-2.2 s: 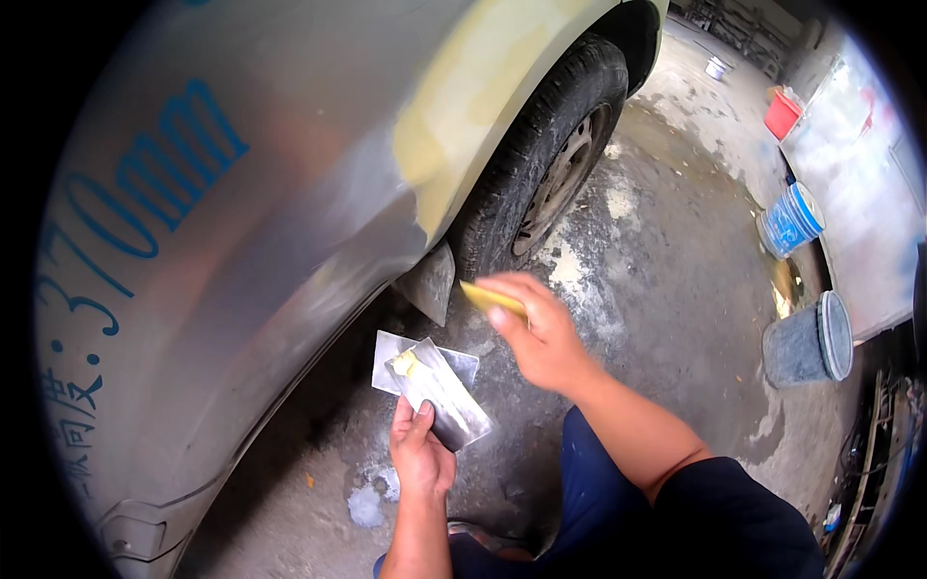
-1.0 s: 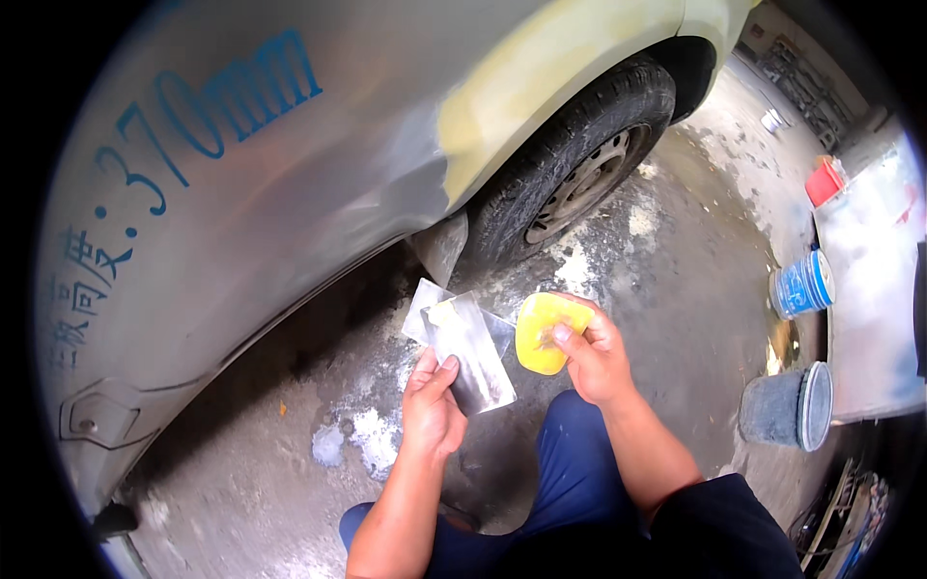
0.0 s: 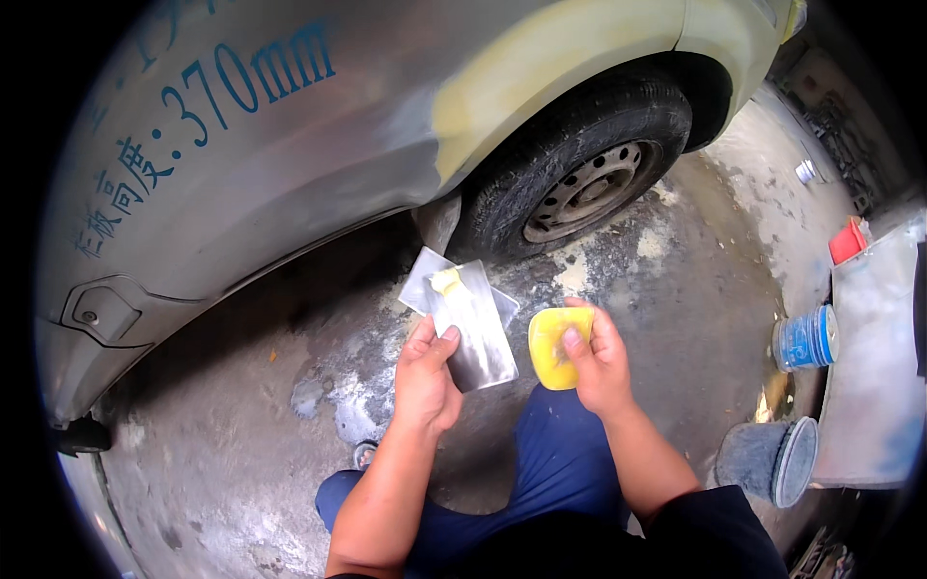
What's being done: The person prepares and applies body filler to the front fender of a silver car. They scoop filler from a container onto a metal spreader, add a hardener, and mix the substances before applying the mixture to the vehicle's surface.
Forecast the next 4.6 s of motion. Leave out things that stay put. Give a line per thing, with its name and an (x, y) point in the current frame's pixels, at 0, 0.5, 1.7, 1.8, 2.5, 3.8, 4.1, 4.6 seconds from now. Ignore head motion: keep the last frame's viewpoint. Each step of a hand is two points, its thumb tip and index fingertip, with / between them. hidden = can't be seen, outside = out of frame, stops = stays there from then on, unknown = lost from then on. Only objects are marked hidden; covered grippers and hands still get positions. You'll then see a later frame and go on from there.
yellow plastic spreader: (558, 346) (568, 342) (504, 413) (505, 412) (495, 412) (577, 436) (662, 515) (778, 574)
metal spreader blade: (472, 326) (497, 343) (471, 316) (472, 315) (452, 312) (457, 357) (481, 453) hidden
metal spreader blade: (442, 287) (467, 294) (425, 279) (426, 277) (407, 282) (414, 316) (420, 375) hidden
left hand: (459, 330)/(460, 301) (485, 344)/(495, 316) (465, 332)/(454, 301) (465, 332)/(454, 301) (447, 330)/(434, 302) (448, 372)/(440, 340) (473, 476)/(456, 426) unknown
right hand: (567, 332)/(561, 306) (569, 327)/(574, 313) (497, 403)/(501, 385) (501, 401)/(501, 384) (488, 398)/(501, 384) (564, 428)/(561, 404) (658, 502)/(642, 472) (788, 575)/(787, 537)

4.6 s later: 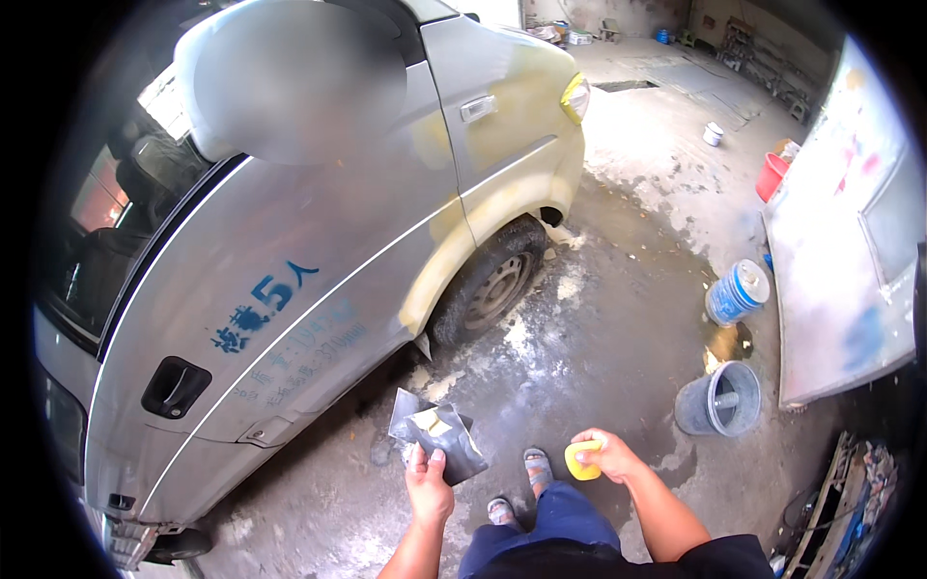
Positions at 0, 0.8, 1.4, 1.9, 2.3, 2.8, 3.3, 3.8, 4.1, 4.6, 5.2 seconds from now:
yellow plastic spreader: (582, 460) (621, 529) (741, 517) (748, 466) (750, 430) (749, 393) (753, 319) (752, 287) stops
metal spreader blade: (443, 441) (480, 496) (692, 473) (737, 423) (727, 344) (713, 259) (726, 224) (728, 225) (740, 221) (761, 190) (757, 162)
metal spreader blade: (413, 415) (454, 461) (695, 435) (734, 382) (715, 306) (698, 227) (717, 202) (718, 208) (730, 206) (757, 184) (767, 188)
left hand: (441, 453)/(433, 432) (472, 506)/(467, 475) (687, 481)/(689, 455) (734, 429)/(734, 406) (724, 345)/(721, 328) (711, 260)/(707, 250) (727, 222)/(720, 216) (731, 223)/(721, 218) (741, 218)/(734, 214) (759, 187)/(755, 183) (761, 172)/(756, 158)
right hand: (575, 457)/(574, 441) (640, 495)/(628, 494) (746, 485)/(738, 495) (707, 512)/(700, 516) (726, 456)/(713, 464) (747, 383)/(734, 385) (755, 323)/(749, 326) (753, 309)/(751, 311) (739, 291)/(737, 301) (759, 194)/(754, 191) (771, 186)/(765, 176)

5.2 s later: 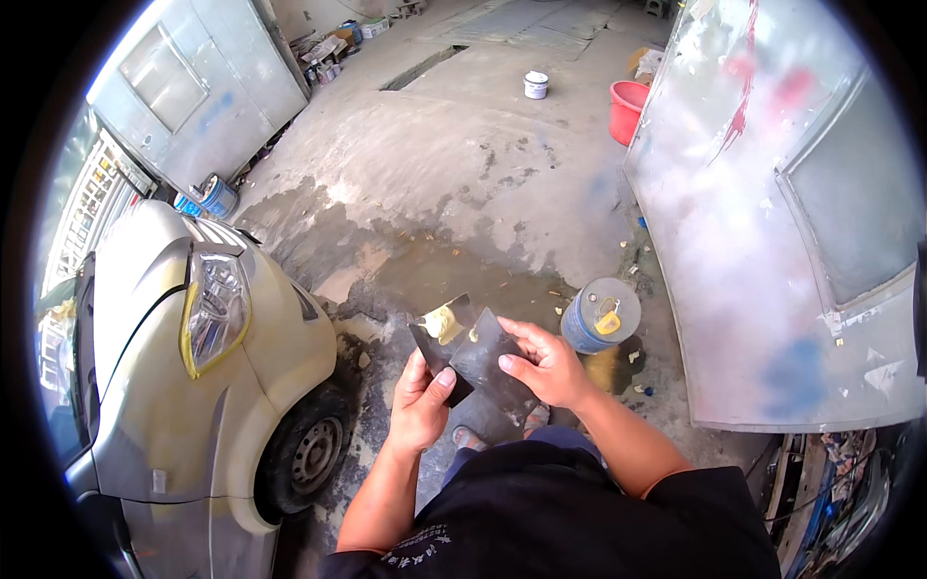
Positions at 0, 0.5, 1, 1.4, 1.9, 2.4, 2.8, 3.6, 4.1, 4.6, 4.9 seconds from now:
metal spreader blade: (443, 345) (456, 319) (449, 340) (450, 355) (448, 318) (451, 331) (441, 340) (439, 355) (424, 355) (431, 347) (434, 371)
metal spreader blade: (494, 371) (492, 348) (496, 326) (511, 345) (548, 322) (676, 235) (630, 304) (520, 403) (480, 434) (486, 432) (499, 327)
left hand: (452, 377)/(444, 330) (445, 360)/(452, 317) (441, 365)/(464, 329) (441, 359)/(444, 321) (442, 323)/(432, 287) (439, 331)/(442, 308) (435, 340)/(428, 313) (425, 350)/(442, 329) (397, 349)/(446, 353) (411, 353)/(446, 341) (426, 377)/(397, 359)
right hand: (506, 361)/(500, 321) (502, 339)/(494, 297) (505, 311)/(497, 277) (523, 345)/(507, 332) (564, 319)/(558, 289) (688, 236)/(696, 225) (638, 297)/(648, 266) (521, 392)/(501, 372) (482, 423)/(459, 410) (480, 416)/(459, 398) (504, 304)/(491, 294)

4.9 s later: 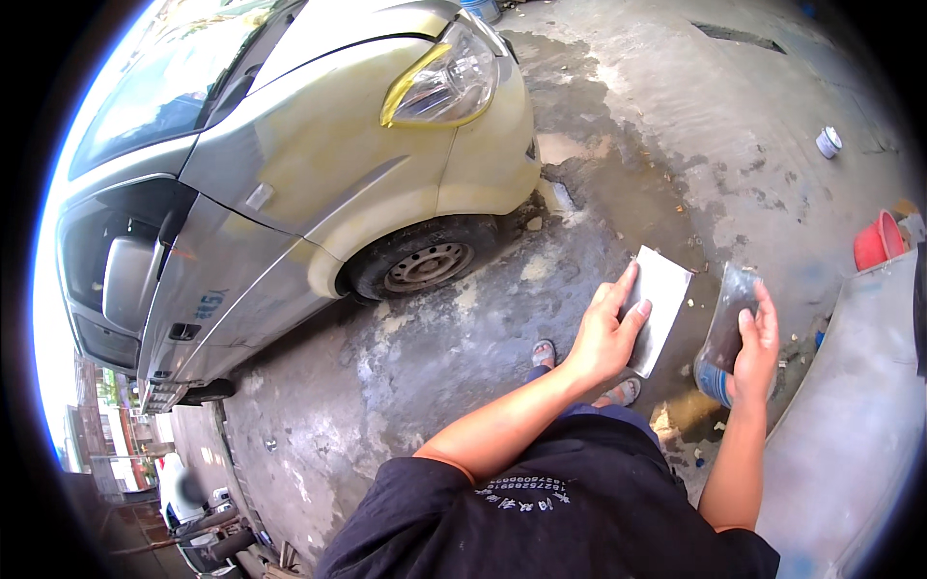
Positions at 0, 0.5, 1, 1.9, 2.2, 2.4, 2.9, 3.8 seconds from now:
metal spreader blade: (655, 310) (575, 296) (560, 370) (554, 400) stops
metal spreader blade: (726, 326) (544, 353) (519, 402) (508, 415) (507, 412) (508, 412) (508, 411) (509, 404)
left hand: (645, 309)/(631, 267) (493, 281)/(493, 246) (408, 245)/(426, 219) (392, 239)/(417, 221) (408, 239)/(431, 222) (405, 232)/(431, 215) (425, 230)/(448, 217) (417, 227)/(442, 216)
right hand: (748, 314)/(743, 294) (563, 335)/(570, 353) (542, 393)/(536, 406) (532, 414)/(524, 419) stops

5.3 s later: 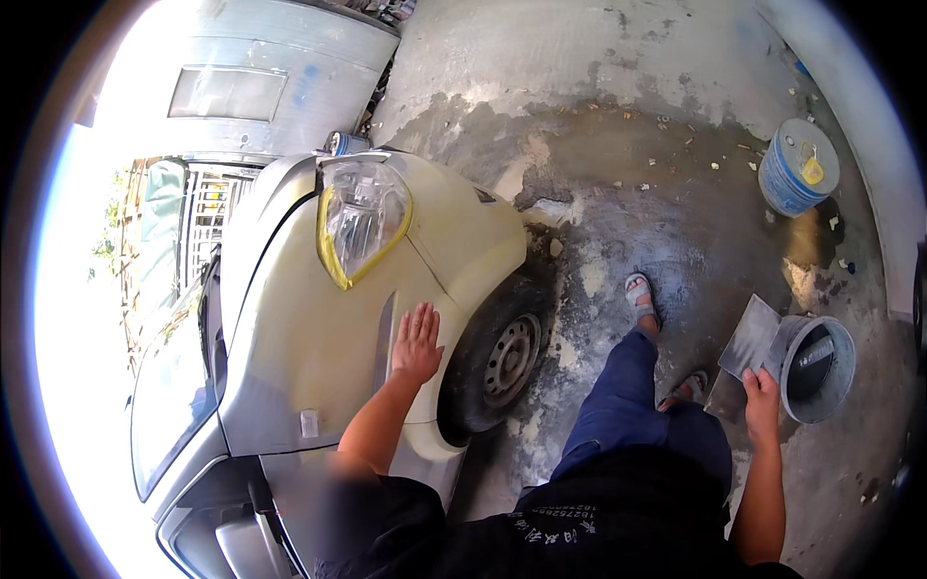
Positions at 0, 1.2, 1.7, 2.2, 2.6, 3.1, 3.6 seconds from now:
metal spreader blade: (750, 337) (711, 241) (732, 256) (750, 222) (690, 199) (600, 238) (478, 305)
metal spreader blade: hidden (699, 272) (724, 286) (761, 266) (740, 232) (662, 257) (621, 254)
left hand: (443, 347)/(434, 312) (519, 240)/(510, 216) (523, 288)/(525, 269) (553, 404)/(534, 410) (661, 259)/(660, 262) (604, 258)/(611, 266) (483, 319)/(472, 308)
right hand: (748, 371)/(751, 386) (712, 254)/(714, 265) (735, 270)/(743, 278) (764, 247)/(776, 257) (726, 215)/(742, 212) (629, 227)/(645, 228) (604, 238)/(621, 238)

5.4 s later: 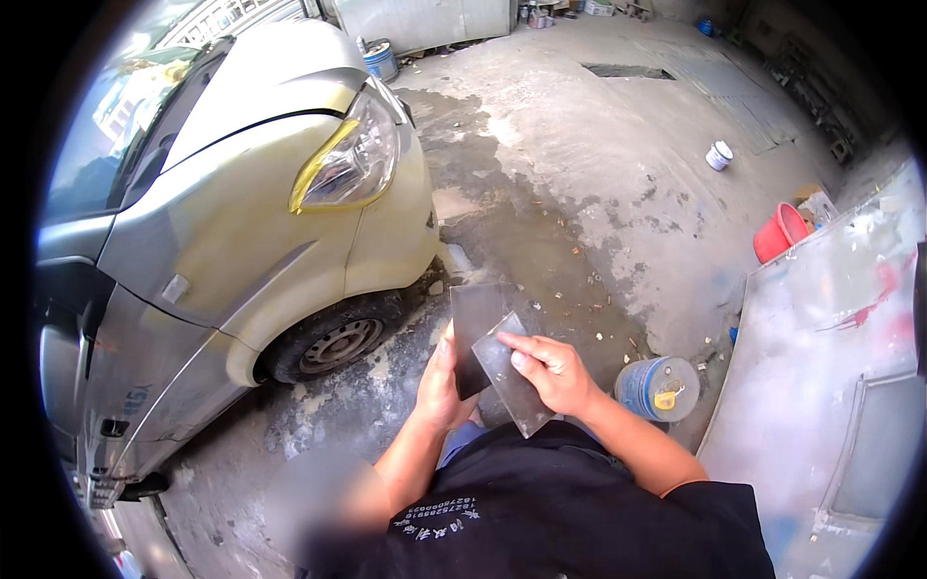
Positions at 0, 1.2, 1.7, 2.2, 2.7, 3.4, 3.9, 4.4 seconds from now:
metal spreader blade: (479, 330) (488, 296) (494, 296) (501, 289) (501, 307) (470, 278) (476, 278) (489, 282)
metal spreader blade: (514, 373) (508, 394) (506, 401) (514, 377) (521, 374) (513, 389) (521, 356) (533, 351)
left hand: (442, 335)/(481, 307) (482, 364)/(467, 285) (483, 368)/(480, 288) (480, 365)/(479, 298) (480, 337)/(495, 292) (461, 310)/(452, 260) (461, 306)/(462, 261) (474, 312)/(476, 268)
right hand: (519, 359)/(506, 339) (507, 364)/(481, 342) (505, 367)/(482, 343) (521, 343)/(500, 312) (525, 347)/(510, 317) (514, 360)/(496, 334) (528, 331)/(510, 305) (530, 329)/(516, 301)

